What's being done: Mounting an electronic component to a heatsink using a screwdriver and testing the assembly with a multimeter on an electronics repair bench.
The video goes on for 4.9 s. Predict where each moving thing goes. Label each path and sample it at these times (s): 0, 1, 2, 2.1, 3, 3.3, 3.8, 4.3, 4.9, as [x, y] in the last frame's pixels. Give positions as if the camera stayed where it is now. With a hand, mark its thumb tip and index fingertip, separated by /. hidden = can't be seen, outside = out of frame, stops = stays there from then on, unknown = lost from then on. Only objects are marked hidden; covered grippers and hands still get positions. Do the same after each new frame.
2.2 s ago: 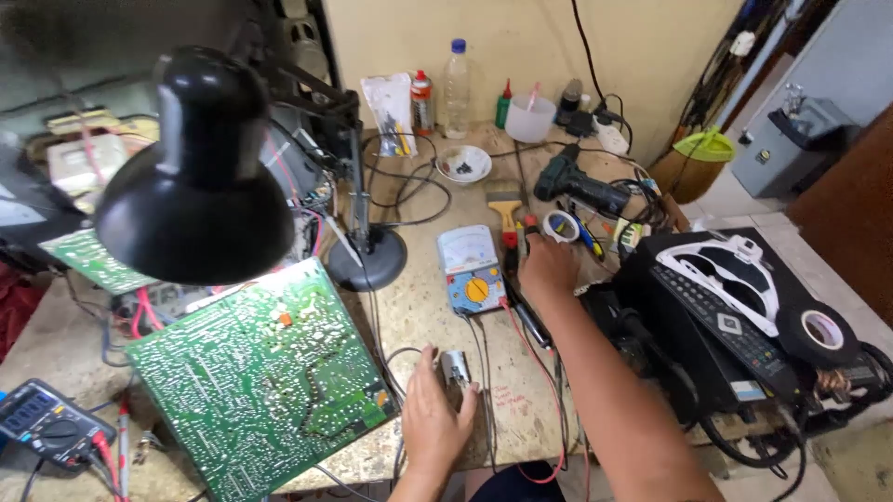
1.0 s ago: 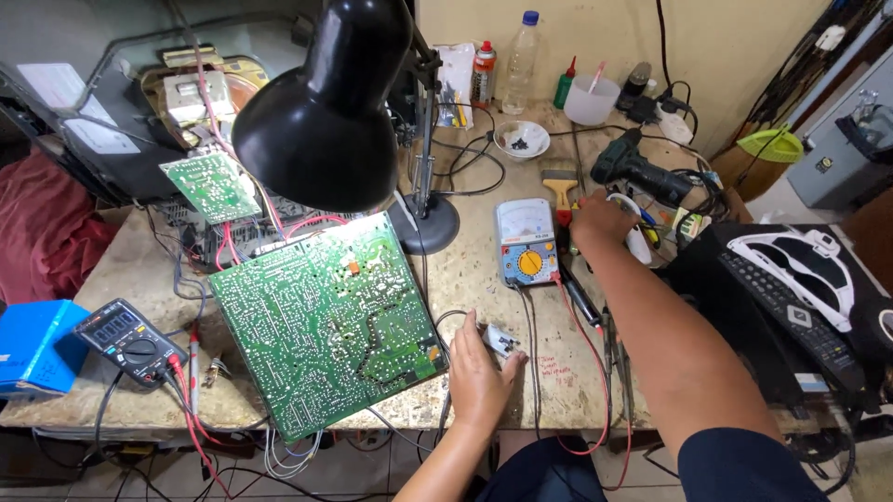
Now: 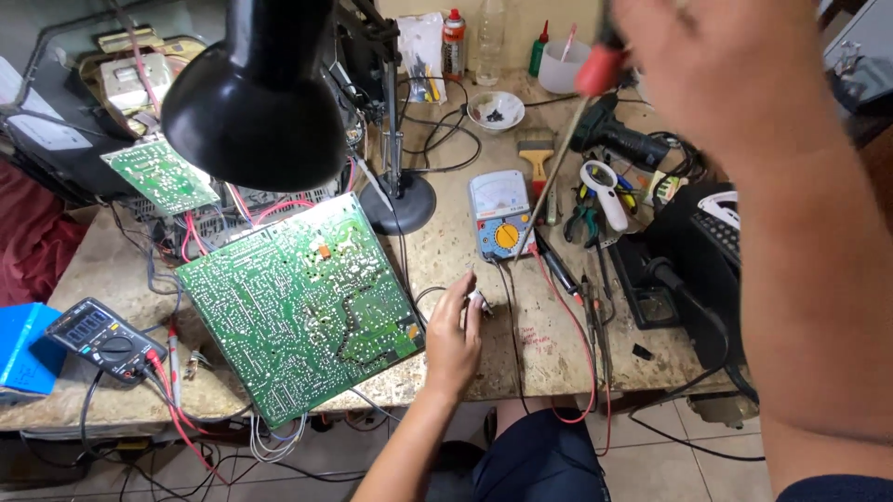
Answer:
large screwdriver with black and red handle: [592, 91] [500, 152] [490, 153] [492, 154] [498, 152] [465, 192] [504, 122] [510, 178] [504, 167]
left hand: [480, 301]/[473, 275] [476, 301]/[480, 278] [475, 302]/[476, 295] [472, 306]/[477, 290] [472, 319]/[443, 274] [469, 314]/[447, 279] [488, 267]/[500, 253] [495, 258]/[483, 253] [512, 267]/[488, 260]
right hand: outside/[644, 16] [475, 75]/[462, 11] [466, 79]/[447, 24] [455, 87]/[452, 38] [499, 115]/[492, 142] [525, 98]/[539, 163] [575, 63]/[496, 75] [476, 245]/[492, 223] [478, 237]/[498, 217]

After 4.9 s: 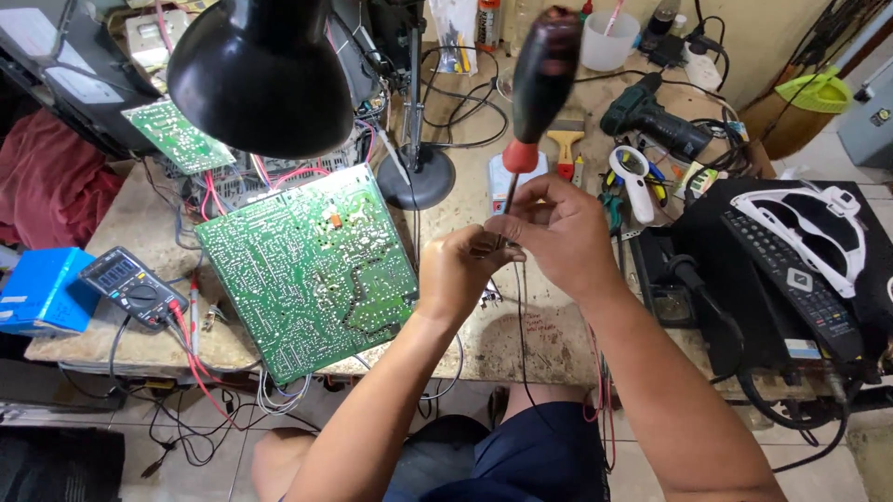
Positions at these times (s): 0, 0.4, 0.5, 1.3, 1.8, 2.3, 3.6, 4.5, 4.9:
large screwdriver with black and red handle: [523, 151] [527, 143] [544, 137] [604, 137] [651, 131] [567, 132] [534, 139] [520, 148] [516, 145]
small silver heatsink with component: [490, 293] [490, 293] [484, 289] [486, 288] [482, 272] [491, 285] stops
left hand: [525, 254]/[500, 245] [518, 281]/[485, 257] [499, 307]/[476, 291] [499, 305]/[471, 267] [480, 269]/[467, 247] [494, 266]/[502, 257] [507, 269]/[497, 252] [494, 270]/[494, 263] [490, 271]/[493, 265]
right hand: [489, 222]/[513, 203] [508, 207]/[500, 205] [515, 207]/[506, 197] [547, 201]/[536, 179] [578, 199]/[569, 170] [526, 200]/[512, 186] [502, 207]/[500, 196] [504, 210]/[483, 192] [497, 210]/[483, 201]

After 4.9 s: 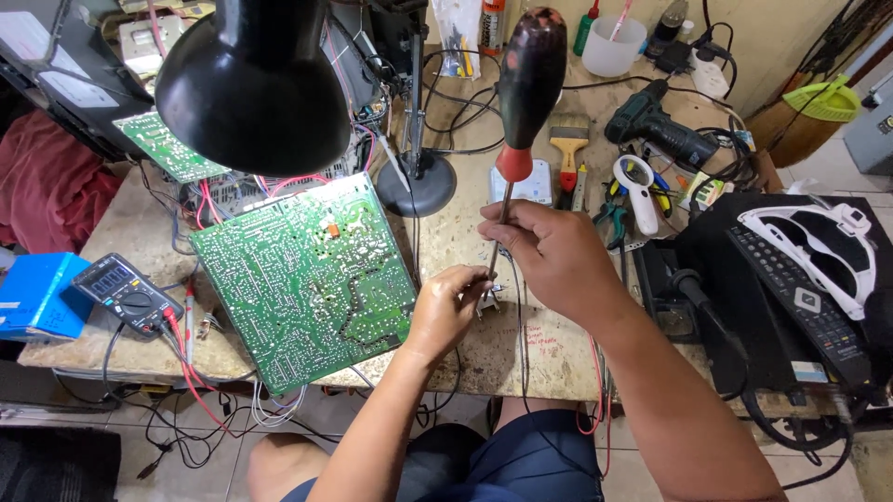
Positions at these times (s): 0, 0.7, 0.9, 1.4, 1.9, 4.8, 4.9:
large screwdriver with black and red handle: [515, 159] [533, 137] [525, 149] outside [589, 122] hidden hidden
small silver heatsink with component: [487, 297] [480, 298] [481, 299] [476, 289] [469, 284] hidden hidden
left hand: [487, 282]/[491, 276] [474, 322]/[461, 271] [467, 328]/[459, 272] [446, 325]/[452, 262] [520, 365]/[501, 332] outside outside
right hand: [494, 225]/[481, 214] [486, 224]/[485, 200] [494, 226]/[489, 219] [605, 77]/[608, 124] [584, 155]/[587, 163] outside outside

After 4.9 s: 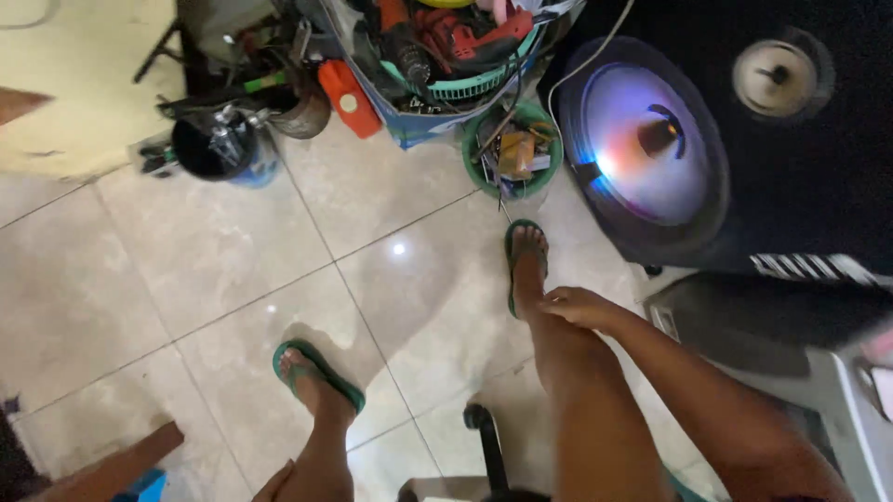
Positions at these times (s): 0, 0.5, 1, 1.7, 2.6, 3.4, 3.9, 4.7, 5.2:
larger aluminium heatsink with black chip: hidden hidden hidden hidden [444, 217] [427, 223] [412, 226] [320, 272] outside
green plastic bowl of scrap parts: [512, 151] [512, 151] [512, 151] [492, 184] [419, 207] stops
small brown circuit board: [516, 153] [516, 153] [492, 185] [440, 220] [382, 236] [385, 209] [379, 218] [384, 227] [384, 227]
left hand: [262, 463]/[253, 458] [464, 228]/[455, 219] [495, 175]/[466, 171] [447, 209]/[436, 201] [386, 227]/[368, 224] [413, 236]/[410, 207] [424, 232]/[408, 234] [336, 295]/[324, 266] outside
right hand: [531, 305]/[543, 299] [548, 163]/[544, 169] [515, 206]/[514, 194] [512, 224]/[531, 208] [448, 220]/[452, 225] [444, 216]/[451, 223] [437, 198]/[432, 210] [535, 281]/[530, 288] outside

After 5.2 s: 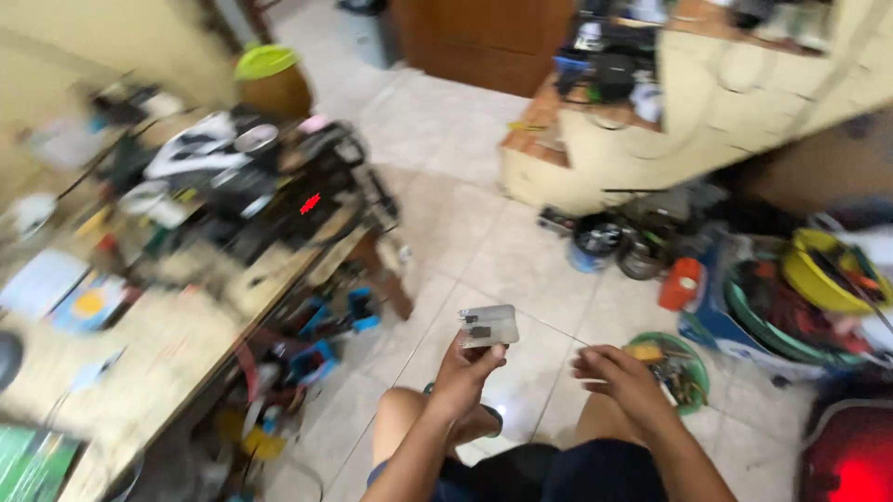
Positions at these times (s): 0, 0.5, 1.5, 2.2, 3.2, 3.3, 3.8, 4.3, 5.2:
larger aluminium heatsink with black chip: [490, 326] [398, 413] [187, 424] [135, 478] outside outside outside outside [171, 386]
paintbrush with red-tipped wooden handle: hidden hidden outside [66, 229] [62, 201] [100, 273] outside [170, 484] [109, 197]
left hand: [502, 346]/[497, 326] [406, 465]/[363, 413] [145, 448]/[153, 433] outside outside outside outside outside [98, 398]/[94, 390]
right hand: [591, 352]/[579, 353] [406, 420]/[405, 412] [93, 418]/[106, 423] [108, 245]/[140, 229] [172, 206]/[185, 211] [152, 252]/[159, 250] [167, 496]/[147, 492] [157, 474]/[145, 466] [119, 252]/[127, 240]

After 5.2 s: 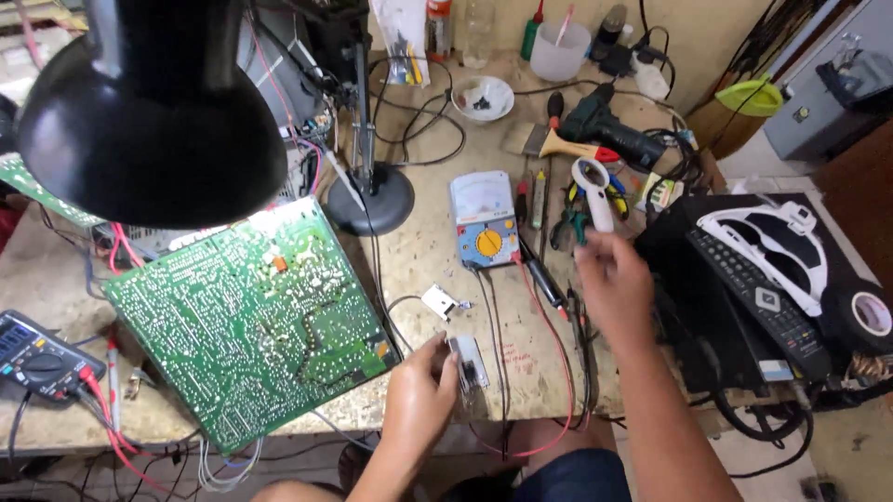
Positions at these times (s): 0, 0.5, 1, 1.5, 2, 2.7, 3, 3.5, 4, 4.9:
larger aluminium heatsink with black chip: [467, 361] [458, 344] stops
test probe with red lead: [583, 323] [583, 323] [616, 351] [540, 407] [544, 368] [511, 376] [507, 366] [523, 368] stops
test probe with black lead: [573, 315] [573, 315] [606, 348] [521, 424] [408, 403] [452, 444] [462, 437] [428, 408] [444, 427] [444, 430]
left hand: [452, 357]/[443, 331] [455, 415]/[435, 379] [466, 386]/[455, 358] [482, 403]/[477, 381] [425, 395]/[420, 378] [467, 430]/[466, 416] [479, 427]/[480, 415] [450, 396]/[449, 374] [460, 406]/[458, 400] [462, 410]/[457, 395]
right hand: [581, 251]/[585, 236] [573, 371]/[590, 344] [627, 402]/[629, 380] [537, 452]/[534, 434] [531, 393]/[532, 384] [497, 376]/[483, 350] [489, 368]/[487, 333] [495, 370]/[489, 367] stops

